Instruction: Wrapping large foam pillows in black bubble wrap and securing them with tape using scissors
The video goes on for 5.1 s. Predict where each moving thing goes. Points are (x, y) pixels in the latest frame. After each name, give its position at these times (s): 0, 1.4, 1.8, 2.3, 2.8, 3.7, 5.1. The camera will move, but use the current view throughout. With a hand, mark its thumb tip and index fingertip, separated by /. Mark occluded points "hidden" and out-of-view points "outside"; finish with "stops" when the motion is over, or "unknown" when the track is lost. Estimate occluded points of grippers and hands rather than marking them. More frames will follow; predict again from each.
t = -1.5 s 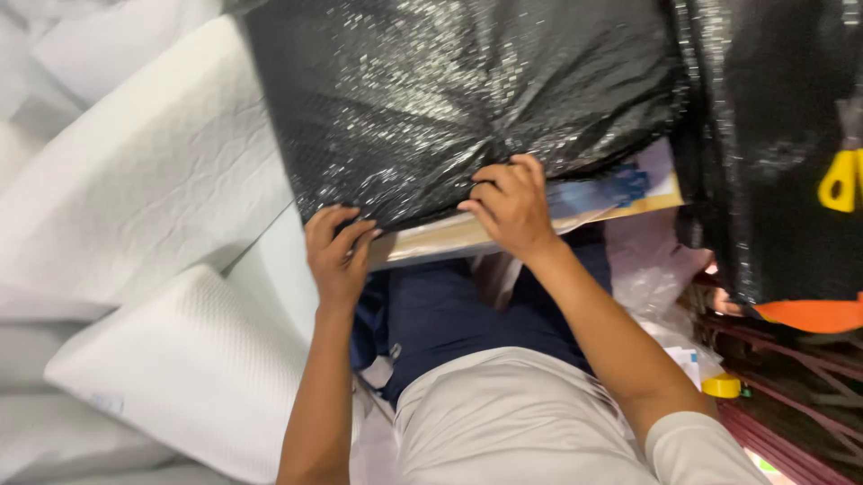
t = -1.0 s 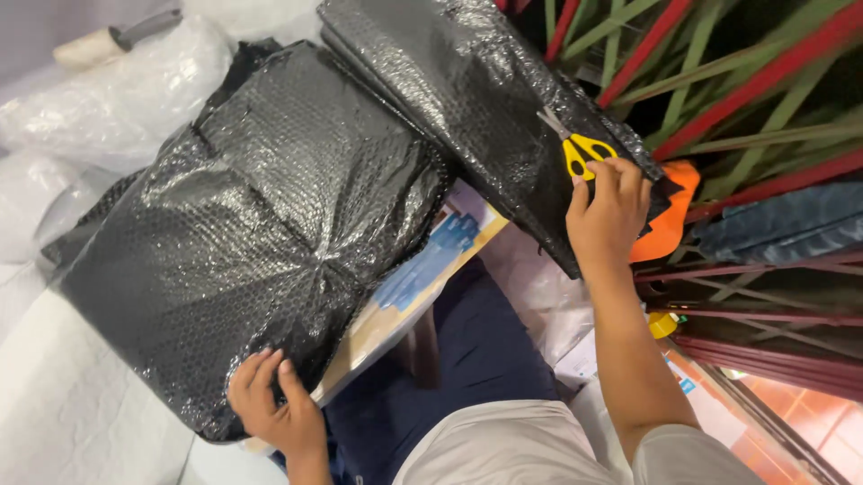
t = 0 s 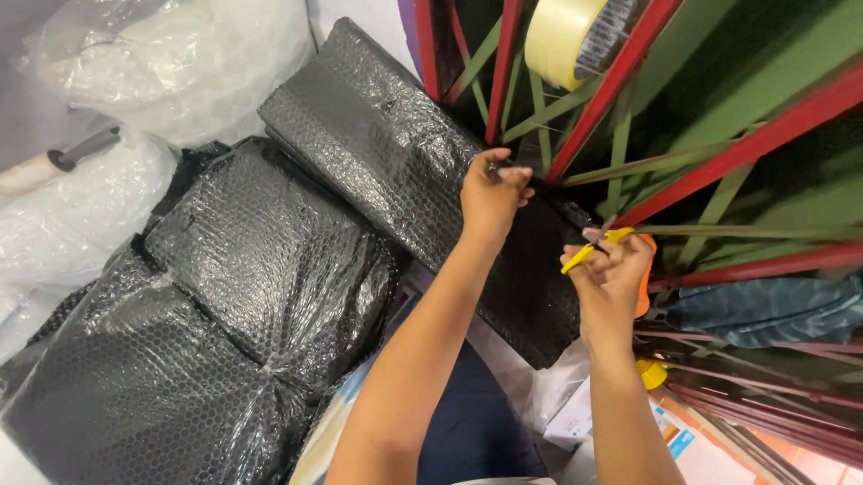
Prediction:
yellow-handled scissors: (597, 245) (518, 315) (534, 344) (538, 312) (491, 312) (490, 337) (501, 325)
long strip of clear packing tape: (529, 121) (538, 187) (519, 183) (537, 175) (538, 176) (527, 182) (527, 190)
left hand: (528, 168)/(510, 156) (486, 317)/(481, 300) (466, 293)/(469, 291) (471, 287)/(472, 287) (466, 299)/(467, 297) (444, 301)/(443, 296) (453, 317)/(451, 314)
right hand: (568, 254)/(614, 241) (487, 314)/(534, 306) (497, 343)/(533, 315) (511, 325)/(551, 292) (470, 313)/(512, 300) (508, 364)/(513, 341) (515, 346)/(530, 330)

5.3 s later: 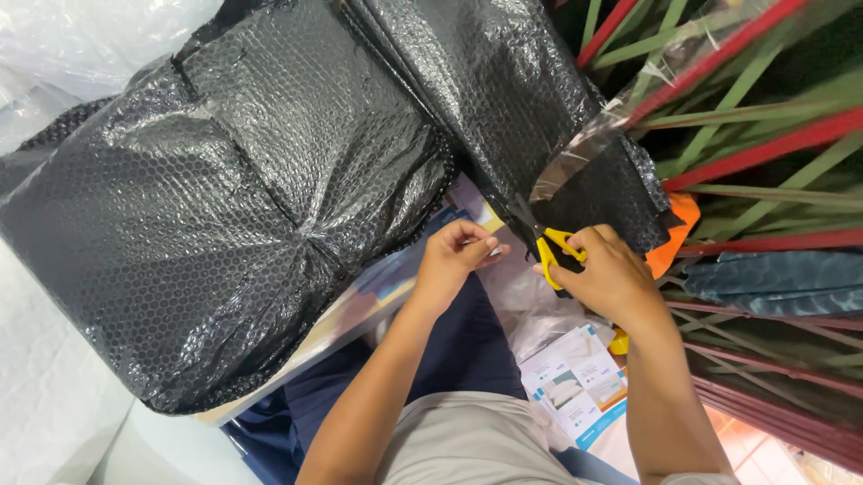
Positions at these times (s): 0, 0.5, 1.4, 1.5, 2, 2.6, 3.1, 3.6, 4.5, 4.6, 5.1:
yellow-handled scissors: (550, 247) (615, 165) (613, 168) (613, 169) (612, 171) (612, 171) (619, 155) (540, 232) (381, 352) (381, 352) (390, 340)
small piece of clear tape: (494, 251) (394, 307) (356, 354) (356, 358) (359, 351) (371, 323) (351, 307) (333, 303) (333, 320) stops
left hand: (497, 240)/(493, 237) (391, 303)/(387, 305) (367, 353)/(359, 325) (361, 355)/(353, 328) (353, 358)/(339, 325) (371, 321)/(366, 308) (348, 308)/(348, 298) (326, 311)/(325, 300) (328, 324)/(317, 307) stops
right hand: (548, 270)/(570, 251) (608, 186)/(635, 170) (352, 362)/(359, 373) (349, 364)/(354, 375) (370, 341)/(375, 338) (536, 235)/(548, 216) (614, 175)/(647, 171) (543, 258)/(559, 239) (391, 377)/(397, 368) (390, 375)/(398, 368) (401, 359)/(410, 359)

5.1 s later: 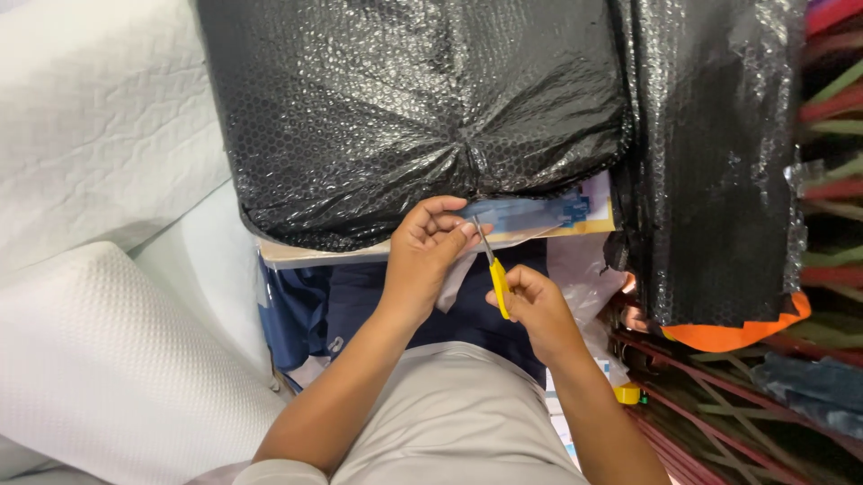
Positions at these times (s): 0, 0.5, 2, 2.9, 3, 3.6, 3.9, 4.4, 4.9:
yellow-handled scissors: (495, 269) (512, 283) (716, 232) stops
pillow wrapped in black bubble wrap: (415, 92) (415, 92) (415, 92) (409, 113) (408, 109) (394, 99) stops
small piece of clear tape: (475, 225) (491, 238) (477, 274) hidden hidden hidden hidden hidden hidden
left hand: (473, 225)/(467, 202) (492, 241)/(487, 212) (471, 275)/(470, 269) (350, 250)/(348, 241) (347, 240)/(346, 237) (343, 238)/(338, 232) (340, 233)/(337, 229) (347, 237)/(344, 231) (347, 230)/(347, 227)
right hand: (492, 291)/(497, 296) (507, 308)/(515, 300) (485, 279)/(488, 260) (405, 254)/(419, 246) (389, 246)/(398, 241) (380, 226)/(389, 225) (376, 234)/(388, 228) (379, 227)/(385, 231) (378, 220)/(390, 215)

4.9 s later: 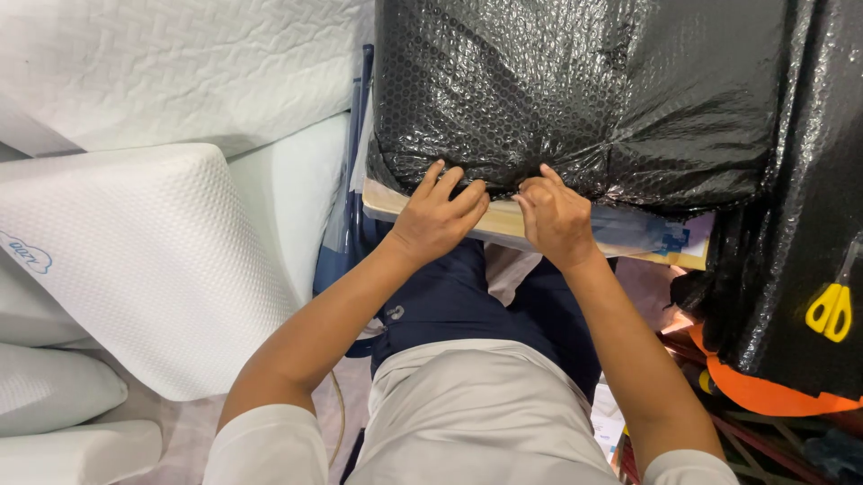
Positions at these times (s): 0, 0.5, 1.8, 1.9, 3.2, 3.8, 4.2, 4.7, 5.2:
yellow-handled scissors: (836, 296) (836, 296) (836, 296) (836, 296) (836, 296) (836, 296) (836, 296) (859, 301) outside
pillow wrapped in black bubble wrap: (580, 74) (580, 71) (570, 74) (569, 75) (578, 77) (581, 68) (571, 49) (534, 51) (568, 56)
left hand: (488, 197)/(486, 194) (494, 185)/(489, 182) (485, 173)/(481, 179) (485, 171)/(480, 179) (487, 171)/(480, 181) (496, 175)/(484, 180) (464, 164)/(457, 162) (466, 181)/(453, 164) (563, 219)/(573, 214)
right hand: (511, 195)/(524, 194) (515, 189)/(530, 187) (508, 182)/(514, 189) (507, 181)/(513, 185) (506, 180)/(513, 180) (512, 176)/(540, 163) (596, 212)/(607, 206) (856, 308)/outside (847, 312)/outside

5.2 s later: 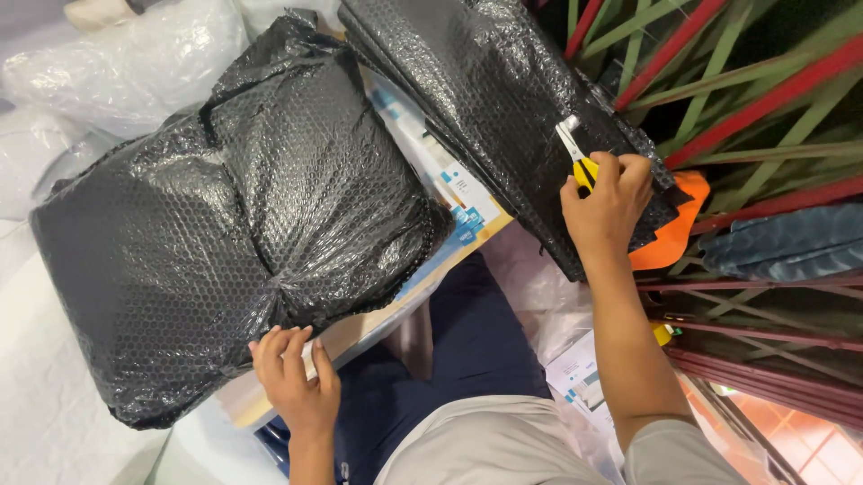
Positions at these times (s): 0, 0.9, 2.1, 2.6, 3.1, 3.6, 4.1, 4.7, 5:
yellow-handled scissors: (581, 162) (486, 273) (592, 164) stops
pillow wrapped in black bubble wrap: (240, 222) (248, 236) (248, 236) (244, 235) (247, 236) stops
left hand: (311, 342)/(310, 334) (391, 266)/(393, 265) (379, 362)/(385, 353) (378, 328)/(371, 314) (362, 302)/(366, 299) (365, 298)/(370, 295) (352, 299)/(360, 295) (345, 299)/(350, 293) (353, 288)/(348, 287)
right hand: (580, 182)/(593, 158) (481, 277)/(479, 260) (392, 351)/(393, 349) (414, 304)/(425, 295) (412, 256)/(421, 256) (408, 266)/(420, 264) (401, 278)/(414, 275) (397, 264)/(406, 259) (395, 271)/(405, 262)

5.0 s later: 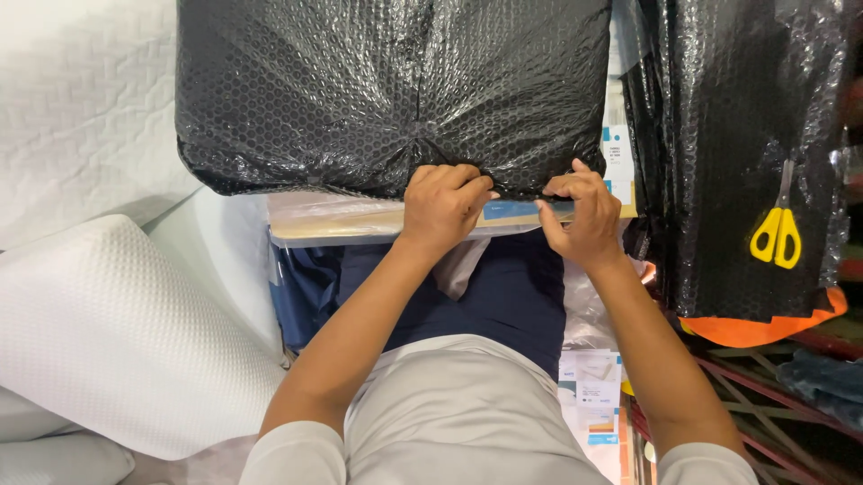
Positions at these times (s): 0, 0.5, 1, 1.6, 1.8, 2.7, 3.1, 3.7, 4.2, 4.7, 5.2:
pillow wrapped in black bubble wrap: (394, 70) (395, 67) (389, 72) (377, 83) (374, 87) (372, 89) (373, 90) (393, 85) (374, 98) (360, 91) (351, 91)
left hand: (493, 189)/(488, 184) (498, 199)/(503, 192) (503, 186)/(495, 185) (499, 175)/(489, 183) (499, 176)/(489, 182) (496, 173)/(486, 182) (493, 176)/(484, 183) (499, 180)/(493, 168) (294, 239)/(281, 219) (269, 204)/(270, 198) (272, 190)/(272, 191)
right hand: (536, 199)/(558, 198) (527, 188)/(553, 183) (527, 186)/(558, 176) (527, 188)/(542, 184) (518, 191)/(524, 195) (518, 180)/(528, 181) (522, 179)/(553, 154) (523, 181)/(544, 162) (377, 229)/(382, 217) (298, 205)/(313, 205) (290, 188)/(304, 192)

